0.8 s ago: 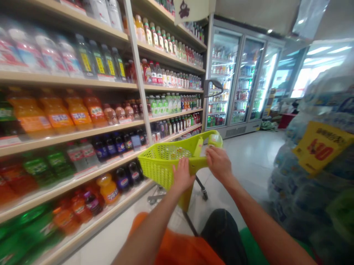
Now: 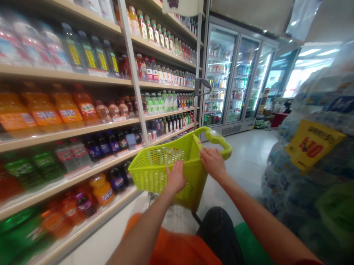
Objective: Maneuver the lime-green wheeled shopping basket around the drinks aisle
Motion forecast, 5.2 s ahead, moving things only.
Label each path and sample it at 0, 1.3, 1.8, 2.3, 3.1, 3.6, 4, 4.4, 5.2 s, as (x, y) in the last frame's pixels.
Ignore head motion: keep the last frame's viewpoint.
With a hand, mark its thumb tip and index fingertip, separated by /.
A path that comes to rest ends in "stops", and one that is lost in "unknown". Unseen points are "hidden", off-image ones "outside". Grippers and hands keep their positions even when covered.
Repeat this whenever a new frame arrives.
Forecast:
lime-green wheeled shopping basket: (176, 163) (179, 168) (184, 167) (184, 164) (182, 166) stops
crumpled white wipe: hidden hidden hidden (174, 169) (147, 172) (145, 171) (176, 167) stops
left hand: (186, 178)/(184, 162) (173, 183)/(170, 167) (189, 171)/(189, 162) (172, 173)/(172, 165) (144, 174)/(148, 168) (143, 174)/(146, 167) (169, 170)/(172, 164) (173, 169)/(175, 163) (165, 175)/(163, 166)
right hand: (201, 156)/(200, 152) (178, 167)/(178, 162) (184, 169)/(185, 155) (185, 173)/(184, 166) (185, 175)/(181, 168) (190, 172)/(187, 164) (193, 170)/(190, 162) (191, 172)/(188, 163) (181, 171)/(179, 163)

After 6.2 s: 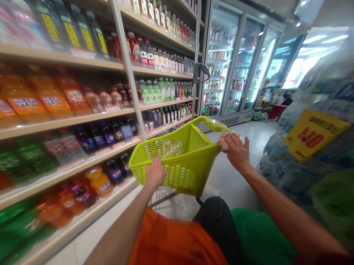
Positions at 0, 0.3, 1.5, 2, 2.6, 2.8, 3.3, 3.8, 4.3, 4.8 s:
crumpled white wipe: (224, 142) (207, 147) (189, 169) (194, 188) (198, 177) (198, 178) (180, 173) (165, 169) (154, 171) (137, 189)
left hand: (165, 169)/(161, 158) (164, 169)/(160, 157) (192, 166)/(195, 166) (198, 176)/(201, 179) (174, 173)/(173, 156) (174, 172)/(174, 155) (168, 184)/(169, 166) (156, 195)/(155, 176) (155, 177)/(157, 175) (135, 177)/(141, 182)
right hand: (223, 145)/(221, 139) (212, 149)/(209, 143) (190, 177)/(189, 164) (200, 184)/(193, 175) (201, 175)/(194, 171) (200, 173)/(193, 169) (189, 177)/(183, 173) (166, 173)/(160, 169) (157, 173)/(152, 162) (143, 192)/(135, 187)

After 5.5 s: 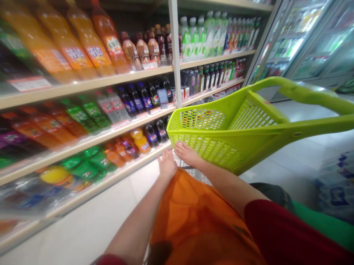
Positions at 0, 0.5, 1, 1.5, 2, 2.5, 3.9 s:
left hand: (173, 161)/(171, 150) (178, 164)/(178, 152) (186, 164)/(187, 149) (196, 164)/(196, 148) (207, 166)/(210, 149) (216, 167)/(221, 150) (238, 169)/(246, 153)
right hand: (177, 154)/(173, 151) (187, 152)/(182, 146) (196, 146)/(190, 139) (208, 148)/(202, 140) (219, 157)/(212, 150) (231, 158)/(223, 151) (267, 163)/(257, 154)

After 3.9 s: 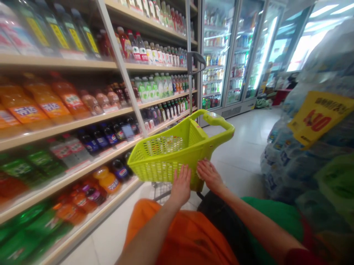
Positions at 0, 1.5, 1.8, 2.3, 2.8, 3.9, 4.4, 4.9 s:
lime-green wheeled shopping basket: (176, 152) (180, 153) (181, 152) (181, 151) (180, 151) (187, 161) (176, 151) (185, 155)
left hand: (187, 183)/(190, 168) (157, 187)/(157, 170) (149, 185)/(148, 169) (139, 190)/(137, 175) (134, 195)/(128, 180) (52, 131)/(136, 114) (167, 167)/(160, 157) (172, 171)/(163, 159)
right hand: (204, 171)/(196, 166) (166, 177)/(159, 174) (155, 173)/(149, 169) (137, 174)/(130, 170) (131, 180)/(126, 177) (181, 151)/(179, 148) (204, 144)/(203, 136) (206, 143)/(204, 137)

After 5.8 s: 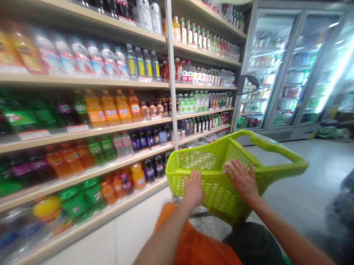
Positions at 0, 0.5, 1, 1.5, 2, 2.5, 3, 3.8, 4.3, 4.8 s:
crumpled white wipe: (227, 168) (219, 175) (207, 173) (210, 170) (200, 169) (197, 170) (184, 168) (183, 167) (192, 168) (200, 174)
left hand: (205, 192)/(200, 172) (221, 180)/(219, 167) (205, 177)/(208, 169) (207, 176)/(208, 169) (195, 175)/(200, 168) (190, 176)/(195, 168) (181, 174)/(184, 167) (182, 173)/(184, 166) (189, 175)/(193, 166) (201, 180)/(201, 166)
right hand: (230, 172)/(227, 166) (222, 183)/(217, 169) (229, 183)/(223, 172) (228, 183)/(221, 172) (227, 183)/(221, 172) (224, 183)/(219, 172) (224, 183)/(219, 172) (224, 183)/(219, 172) (224, 184)/(220, 172) (202, 177)/(200, 167)

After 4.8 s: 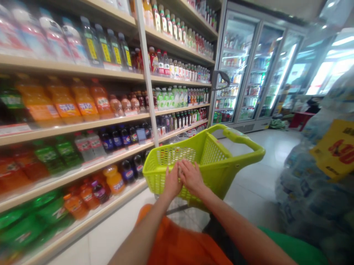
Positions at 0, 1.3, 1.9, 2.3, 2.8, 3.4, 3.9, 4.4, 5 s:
crumpled white wipe: (179, 171) (234, 154) (233, 155) (245, 152) (244, 151) (241, 153) (240, 152) (233, 150) (216, 156)
left hand: (180, 176)/(179, 162) (172, 182)/(172, 167) (171, 182)/(171, 167) (172, 183)/(172, 167) (187, 185)/(187, 168) (191, 186)/(191, 169) (185, 185)/(184, 168) (177, 185)/(176, 168) (179, 185)/(178, 168)
right hand: (181, 173)/(178, 164) (233, 155)/(230, 151) (235, 157)/(232, 153) (245, 155)/(242, 149) (244, 155)/(241, 149) (239, 158)/(237, 150) (240, 158)/(238, 149) (234, 154)/(233, 147) (220, 159)/(216, 152)

